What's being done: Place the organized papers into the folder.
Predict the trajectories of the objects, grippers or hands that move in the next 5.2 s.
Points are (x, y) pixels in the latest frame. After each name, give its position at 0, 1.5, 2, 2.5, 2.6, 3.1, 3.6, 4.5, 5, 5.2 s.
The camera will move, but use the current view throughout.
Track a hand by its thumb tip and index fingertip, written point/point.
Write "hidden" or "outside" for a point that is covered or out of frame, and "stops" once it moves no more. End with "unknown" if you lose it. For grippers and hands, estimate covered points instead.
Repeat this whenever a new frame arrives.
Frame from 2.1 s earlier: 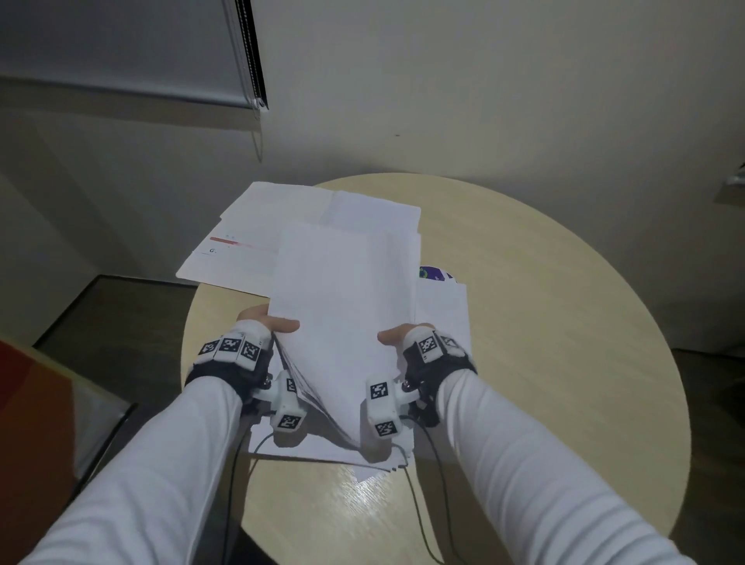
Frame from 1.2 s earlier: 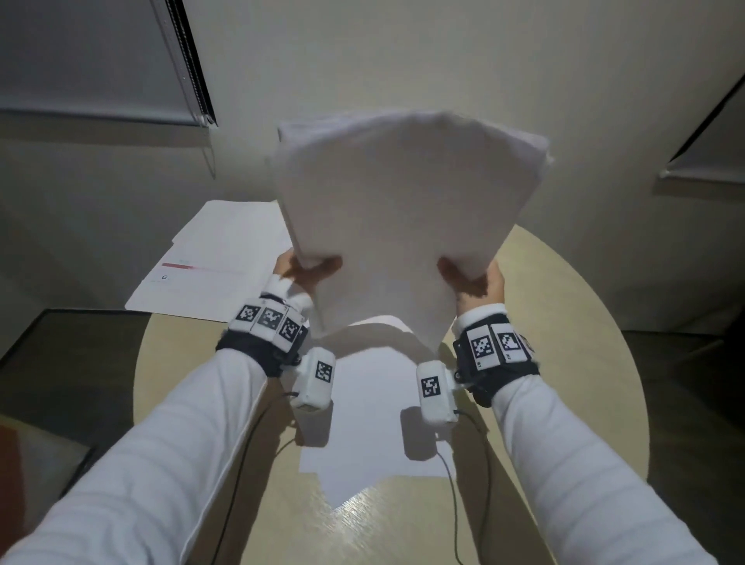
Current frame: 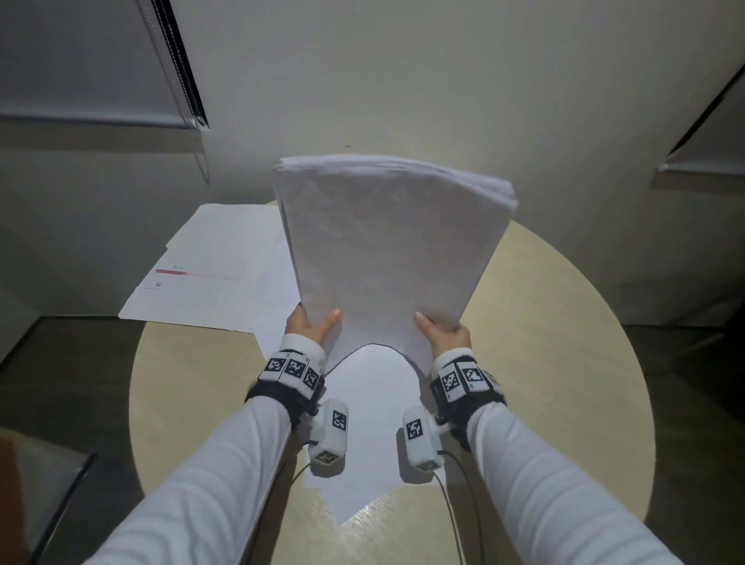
thick stack of white paper: (387, 259) (253, 308) (331, 318) (324, 354) (318, 349) (314, 361) (345, 353) (390, 224) (371, 260) (373, 265)
few loose white sheets: (372, 414) (372, 390) (473, 138) (393, 302) (396, 343) (380, 362) hidden hidden hidden hidden
left hand: (337, 308)/(319, 296) (223, 365)/(209, 355) (292, 365)/(279, 351) (317, 383)/(308, 374) (316, 369)/(307, 370) (320, 375)/(311, 375) (319, 370)/(313, 367) (329, 290)/(308, 271) (327, 261)/(285, 245) (335, 267)/(303, 260)
right hand: (418, 315)/(431, 317) (415, 370)/(439, 340) (471, 205)/(491, 192) (438, 323)/(448, 334) (440, 348)/(452, 350) (420, 353)/(434, 328) (407, 317)/(430, 303) (429, 270)/(444, 267) (415, 270)/(446, 252) (418, 267)/(443, 251)

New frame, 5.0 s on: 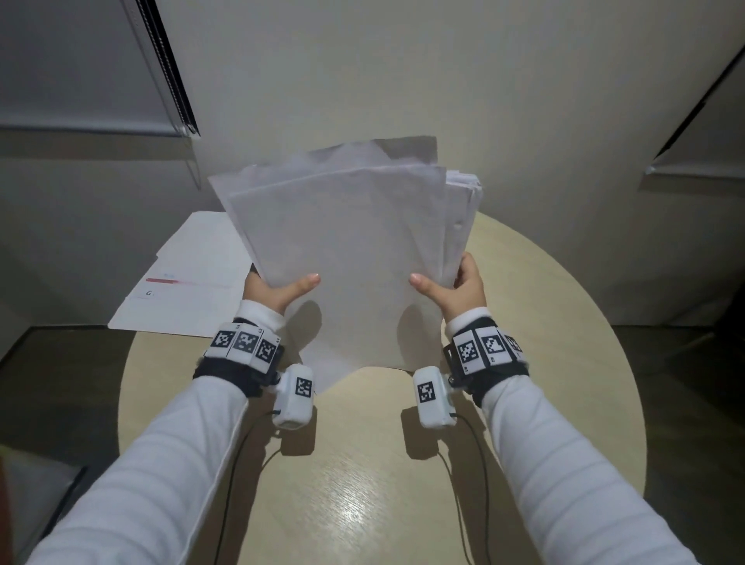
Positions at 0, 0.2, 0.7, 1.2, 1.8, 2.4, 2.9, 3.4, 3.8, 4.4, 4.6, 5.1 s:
thick stack of white paper: (361, 268) (364, 273) (370, 283) (371, 264) (382, 279) (378, 272) (376, 309) (376, 314) (377, 271) (423, 213) (404, 242) (373, 270)
left hand: (317, 269)/(275, 254) (325, 275)/(294, 268) (342, 310)/(306, 290) (342, 281)/(328, 272) (342, 262)/(326, 227) (300, 294)/(280, 290) (298, 332)/(262, 326) (301, 337)/(279, 334) (313, 305)/(304, 304) (319, 273)/(278, 258) (297, 259)/(277, 236) (329, 304)/(310, 285)
right hand: (405, 277)/(435, 258) (408, 274)/(433, 258) (406, 301)/(431, 279) (390, 222)/(477, 108) (429, 243)/(420, 228) (463, 290)/(473, 272) (448, 329)/(474, 318) (443, 346)/(458, 339) (458, 286)/(522, 266) (430, 277)/(440, 261) (433, 299)/(435, 281) (408, 318)/(416, 308)

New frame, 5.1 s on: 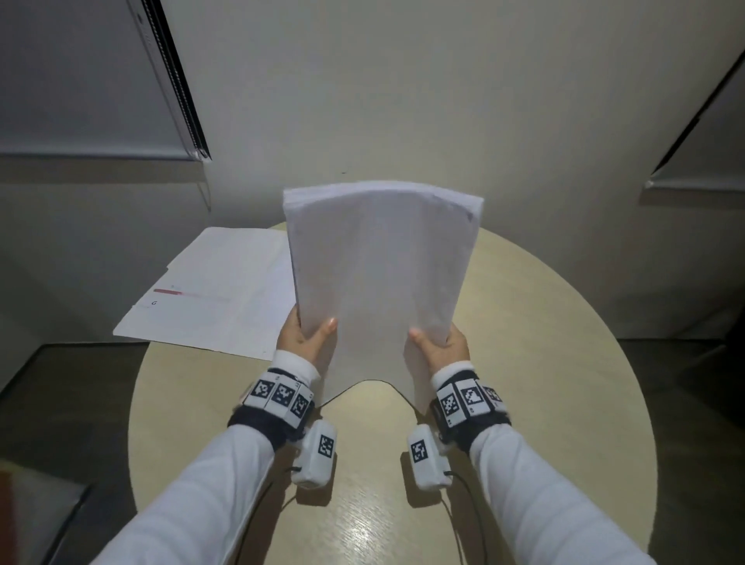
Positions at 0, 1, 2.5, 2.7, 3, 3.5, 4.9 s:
thick stack of white paper: (377, 285) (481, 293) (389, 344) (389, 345) (407, 346) (412, 341) hidden
white file folder: (239, 291) (268, 299) (320, 347) (320, 347) (345, 349) (341, 334) (382, 251)
left hand: (334, 319)/(316, 300) (337, 374)/(320, 350) (340, 382)/(324, 367) (343, 383)/(327, 367) (269, 364)/(225, 360) (270, 313)/(270, 302) (332, 308)/(322, 304)
right hand: (411, 331)/(419, 322) (480, 344)/(493, 342) unknown

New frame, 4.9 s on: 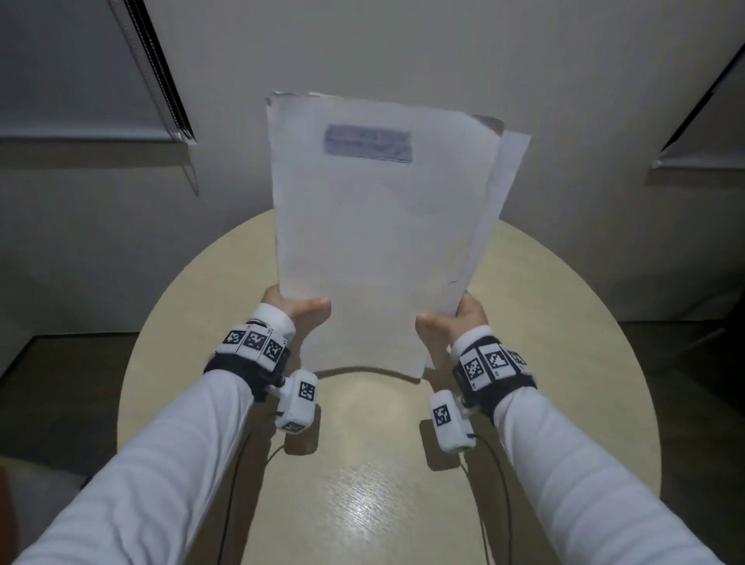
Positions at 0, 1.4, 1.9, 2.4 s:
white file folder: (378, 239) (336, 260) (315, 269) (311, 286)
left hand: (326, 300)/(316, 297) (295, 323)/(288, 309) (263, 312)/(246, 303) (268, 336)/(274, 303)
right hand: (421, 320)/(428, 299) (397, 345)/(402, 311) (350, 323)/(363, 304) (356, 342)/(360, 323)

